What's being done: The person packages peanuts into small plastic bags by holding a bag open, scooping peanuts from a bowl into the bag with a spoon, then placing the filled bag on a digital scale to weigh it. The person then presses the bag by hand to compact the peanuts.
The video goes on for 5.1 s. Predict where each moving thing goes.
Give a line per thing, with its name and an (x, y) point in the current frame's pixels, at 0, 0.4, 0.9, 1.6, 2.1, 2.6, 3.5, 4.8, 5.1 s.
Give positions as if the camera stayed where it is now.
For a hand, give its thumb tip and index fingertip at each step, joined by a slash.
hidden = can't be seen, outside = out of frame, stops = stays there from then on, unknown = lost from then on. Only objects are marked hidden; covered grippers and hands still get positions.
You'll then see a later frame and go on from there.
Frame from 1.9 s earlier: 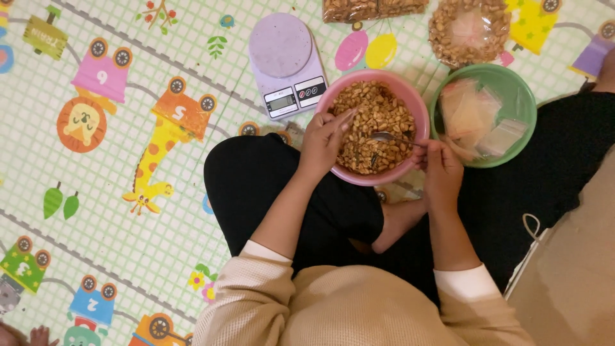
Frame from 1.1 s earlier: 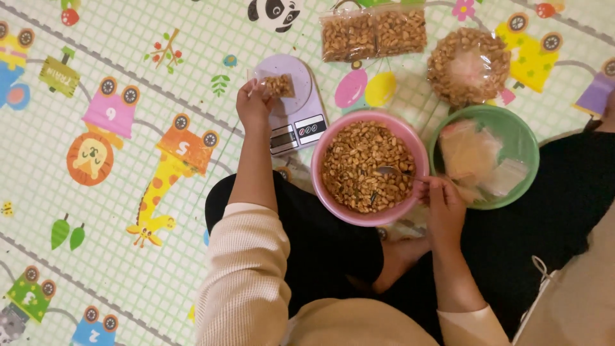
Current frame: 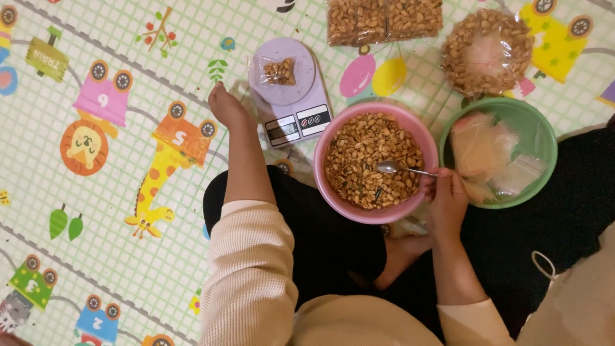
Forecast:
small clear plastic bag of peanuts: (276, 71) (276, 71) (276, 69) (275, 71) (322, 131) (362, 206) (365, 219) (361, 210) (361, 207)
metal spoon: (405, 170) (404, 168) (404, 167) (403, 169) (406, 172) (415, 179) (395, 206) (431, 176) (429, 167)
left hand: (220, 80)/(221, 79) (240, 74)/(240, 81) (255, 77)/(250, 83) (256, 83)/(254, 83) (298, 117)/(293, 120) (377, 213)/(380, 185) (364, 177)/(389, 192) (361, 175)/(385, 188) (346, 187)/(383, 184)
right hand: (446, 169)/(431, 172) (444, 167)/(430, 169) (444, 166)/(430, 169) (441, 168)/(428, 170) (441, 173)/(428, 174) (460, 187)/(444, 187) (424, 203)/(412, 204) (494, 178)/(471, 181) (458, 179)/(446, 180)

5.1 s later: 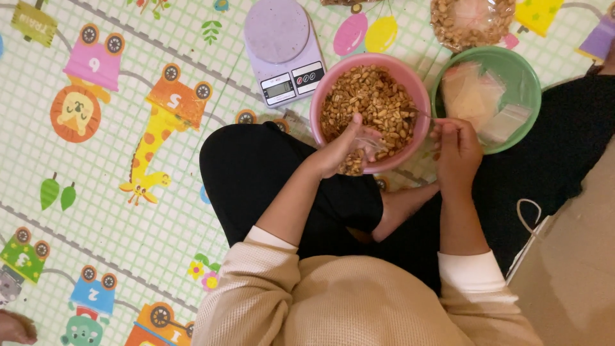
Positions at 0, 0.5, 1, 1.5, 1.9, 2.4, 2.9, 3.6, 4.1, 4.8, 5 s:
small clear plastic bag of peanuts: (358, 156) (365, 159) (360, 141) (367, 146) (369, 145) (380, 142) (381, 145) (382, 145) (379, 147) (375, 150) (374, 152)
metal spoon: (423, 114) (415, 129) (404, 132) (413, 131) stops
left hand: (344, 133)/(379, 135) (370, 150)/(377, 153) (366, 122)/(367, 114) (375, 129)/(376, 122) (375, 130)/(378, 124) (385, 150)/(381, 130) (380, 144)/(381, 137) (384, 154)/(381, 145) (384, 151)/(381, 141) (376, 147)/(378, 138) (372, 149)/(375, 142)
right hand: (451, 119)/(440, 124) (452, 124)/(435, 130) (439, 131)/(442, 131) (376, 152)/(377, 144) (378, 151)/(376, 143) (390, 140)/(391, 138) (391, 139)/(392, 134) (388, 144)/(391, 136) (390, 146)/(389, 142) (383, 145)/(385, 138) (381, 148)/(385, 140)

